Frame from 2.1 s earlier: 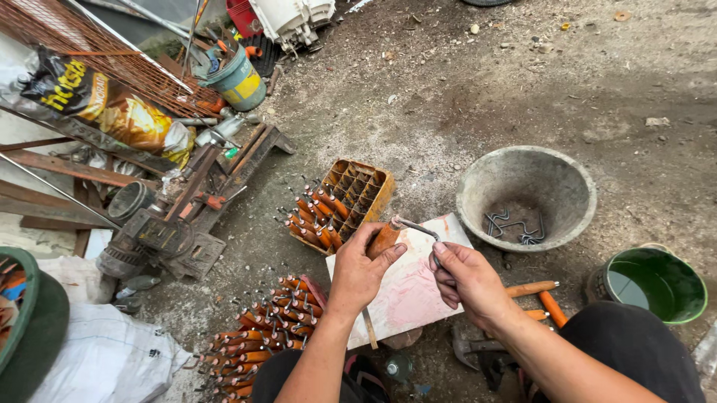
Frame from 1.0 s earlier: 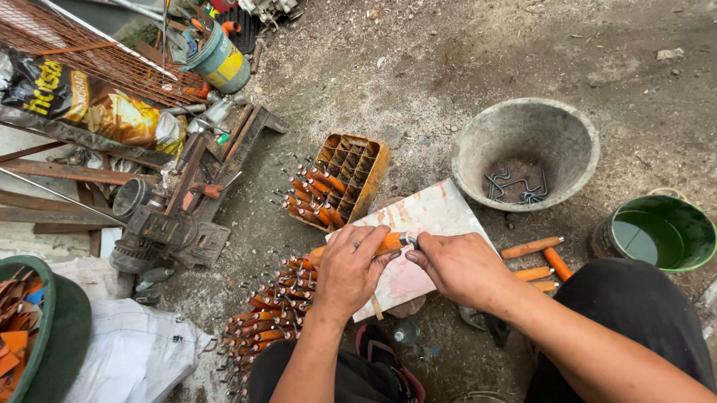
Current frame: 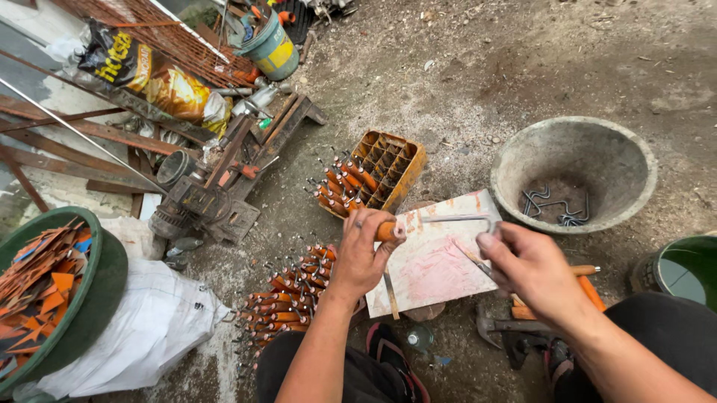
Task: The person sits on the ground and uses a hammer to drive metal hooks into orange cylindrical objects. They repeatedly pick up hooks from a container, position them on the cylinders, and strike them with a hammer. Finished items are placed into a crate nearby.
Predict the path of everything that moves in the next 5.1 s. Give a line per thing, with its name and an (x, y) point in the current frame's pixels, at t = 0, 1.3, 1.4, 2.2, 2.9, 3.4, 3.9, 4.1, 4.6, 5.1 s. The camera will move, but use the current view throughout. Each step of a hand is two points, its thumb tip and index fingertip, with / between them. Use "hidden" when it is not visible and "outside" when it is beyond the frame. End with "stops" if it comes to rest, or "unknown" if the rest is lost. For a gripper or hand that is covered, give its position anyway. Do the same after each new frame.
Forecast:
orange wooden handle: (379, 231) (387, 229) (386, 229) (395, 224) (410, 225) (404, 223) (389, 257) (396, 265) (400, 289) (379, 254)
bent metal hook: (479, 218) (444, 228) (445, 228) (453, 225) (460, 218) (465, 224) (460, 253) (449, 266) (458, 277) (487, 290)
left hand: (404, 238)/(391, 217) (402, 241)/(402, 216) (401, 241)/(401, 216) (419, 234)/(402, 209) (436, 235)/(420, 209) (427, 231)/(412, 209) (412, 271)/(416, 240) (419, 279)/(425, 247) (415, 307)/(410, 285) (388, 270)/(376, 256)
right hand: (480, 238)/(487, 255) (456, 242)/(459, 263) (455, 244)/(458, 264) (457, 239)/(457, 258) (455, 236)/(450, 253) (457, 243)/(454, 255) (455, 272)/(478, 270) (444, 283)/(462, 277) (458, 291)/(473, 299) (490, 290)/(489, 304)

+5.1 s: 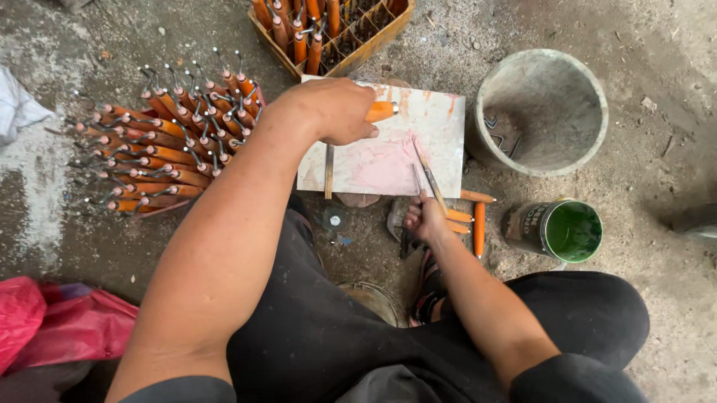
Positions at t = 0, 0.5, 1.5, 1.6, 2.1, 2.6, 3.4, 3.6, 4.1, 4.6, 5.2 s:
orange wooden handle: (364, 112) (380, 110) (396, 75) (411, 82) (437, 103) (439, 100) (418, 129) (420, 141) (427, 147) (415, 162) (418, 180)
bent metal hook: (420, 187) (403, 184) (466, 123) (482, 113) (485, 117) (492, 122) (496, 153) (484, 165) (458, 168) (463, 175) (482, 185)
left hand: (372, 137)/(355, 113) (377, 132)/(362, 111) (413, 100)/(407, 60) (427, 110)/(420, 73) (456, 130)/(447, 92) (462, 124)/(450, 87) (434, 161)/(443, 125) (438, 173)/(448, 139) (439, 175)/(464, 142) (435, 184)/(432, 151) (435, 190)/(433, 165)
right hand: (421, 188)/(418, 201) (401, 191)/(400, 202) (481, 136)/(478, 180) (497, 130)/(490, 180) (498, 131)/(492, 179) (495, 136)/(489, 182) (488, 176)/(504, 189) (474, 186)/(491, 196) (450, 188)/(469, 195) (461, 193)/(475, 193) (478, 206)/(499, 202)

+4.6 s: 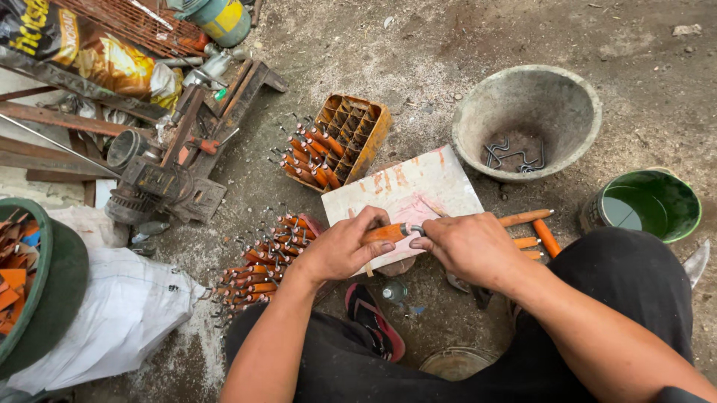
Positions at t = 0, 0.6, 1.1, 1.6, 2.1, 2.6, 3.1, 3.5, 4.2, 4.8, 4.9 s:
orange wooden handle: (372, 235) (379, 247) (384, 244) (378, 250) (376, 251) (356, 225) (360, 207) (349, 199) (363, 204) (355, 199) (354, 197)
bent metal hook: (417, 229) (431, 233) (423, 239) (419, 239) (433, 234) (447, 208) (433, 197) (443, 195) (427, 197) (421, 204) (418, 212)
left hand: (392, 246)/(386, 222) (389, 250)/(392, 231) (389, 244)/(395, 234) (397, 266)/(393, 235) (385, 243)/(397, 244) (366, 228)/(373, 215) (365, 219)/(372, 196) (359, 210)/(361, 186) (368, 216)/(372, 191) (364, 211)/(364, 186) (362, 209)/(360, 184)
right hand: (419, 244)/(438, 239) (433, 250)/(455, 240) (425, 254)/(447, 247) (422, 255)/(441, 246) (438, 249)/(457, 238) (454, 226)/(481, 224) (440, 215)/(453, 243) (438, 216)/(456, 225) (433, 208)/(447, 242) (427, 217)/(448, 247) (428, 219)/(449, 249)

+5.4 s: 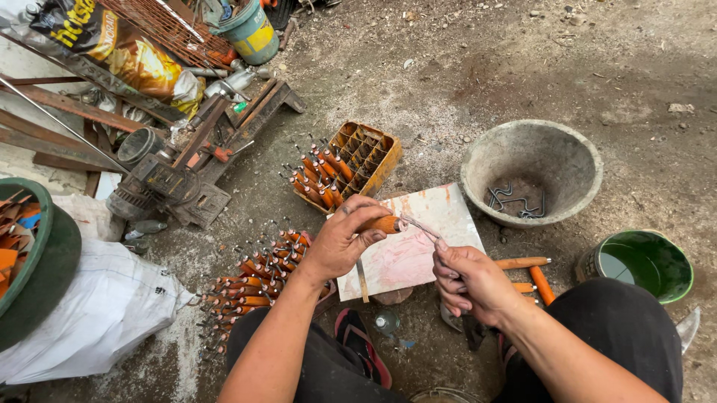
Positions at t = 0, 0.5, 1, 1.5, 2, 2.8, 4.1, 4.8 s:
orange wooden handle: (379, 224) (376, 219) (389, 224) (382, 224) (368, 251) (392, 270) (337, 250) (337, 245)
bent metal hook: (432, 233) (430, 235) (433, 227) (445, 230) (445, 249) (426, 272) (441, 271) (419, 280)
left hand: (385, 238)/(388, 213) (384, 231)/(384, 208) (399, 236)/(394, 213) (394, 233)/(387, 211) (388, 262)/(388, 241) (399, 271)/(405, 260) (353, 252)/(346, 242) (344, 251)/(340, 231)
right hand: (442, 244)/(454, 275) (439, 245)/(454, 276) (439, 243)/(444, 273) (440, 247)/(446, 274) (441, 268)/(468, 276) (421, 288)/(443, 285) (446, 274)/(448, 288) (421, 278)/(424, 293)

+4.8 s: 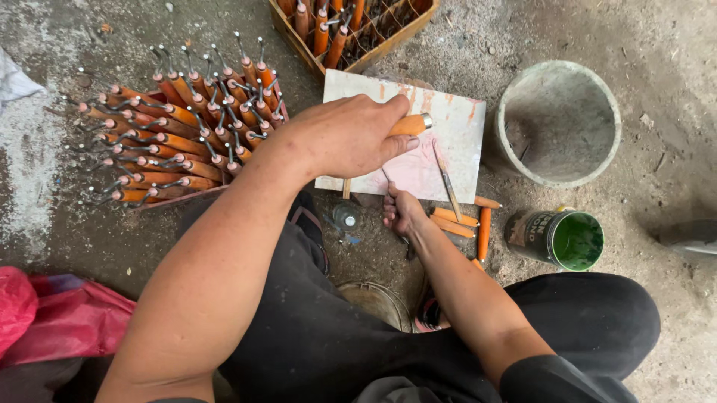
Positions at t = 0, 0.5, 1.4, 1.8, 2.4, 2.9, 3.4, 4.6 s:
orange wooden handle: (394, 128) (391, 88) (488, 117) (494, 123) (470, 129) (474, 155) (475, 169) (475, 192)
bent metal hook: (389, 180) (427, 166) (541, 143) (535, 144) (559, 165) (529, 184) (510, 189) (573, 221)
left hand: (413, 143)/(398, 106) (401, 109)/(388, 81) (506, 146)/(488, 114) (520, 148)/(496, 112) (497, 162)/(503, 126) (497, 189)/(500, 155) (494, 196)/(494, 171) (498, 198)/(484, 199)
right hand: (391, 178)/(392, 196) (436, 168)/(443, 201) (555, 154)/(542, 207) (536, 160)/(521, 201) (547, 190)/(562, 207) (517, 203)/(534, 216) (498, 208)/(519, 212) (570, 243)/(599, 238)

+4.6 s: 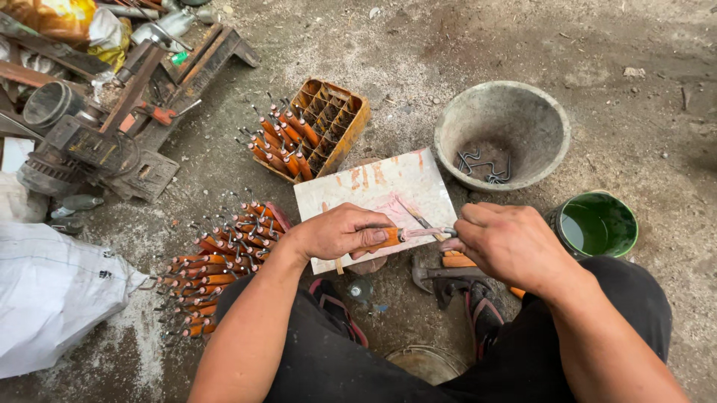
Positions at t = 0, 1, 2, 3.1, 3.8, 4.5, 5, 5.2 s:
orange wooden handle: (374, 237) (372, 202) (373, 185) (378, 181) (382, 182) (364, 207) (368, 222) (363, 227)
bent metal hook: (444, 232) (442, 201) (424, 203) (428, 178) (446, 186) (437, 207) (418, 226) (409, 231)
left hand: (385, 236)/(392, 239) (385, 219)/(390, 192) (388, 199)/(382, 169) (401, 194)/(386, 168) (403, 193)/(393, 168) (396, 226)/(394, 195) (396, 241)/(398, 209) (388, 243)/(394, 215)
right hand: (448, 250)/(472, 237) (448, 219)/(458, 247) (433, 211)/(445, 248) (427, 194)/(427, 226) (433, 205)/(447, 228) (427, 232)/(458, 240) (410, 246)/(439, 251) (406, 250)/(429, 251)

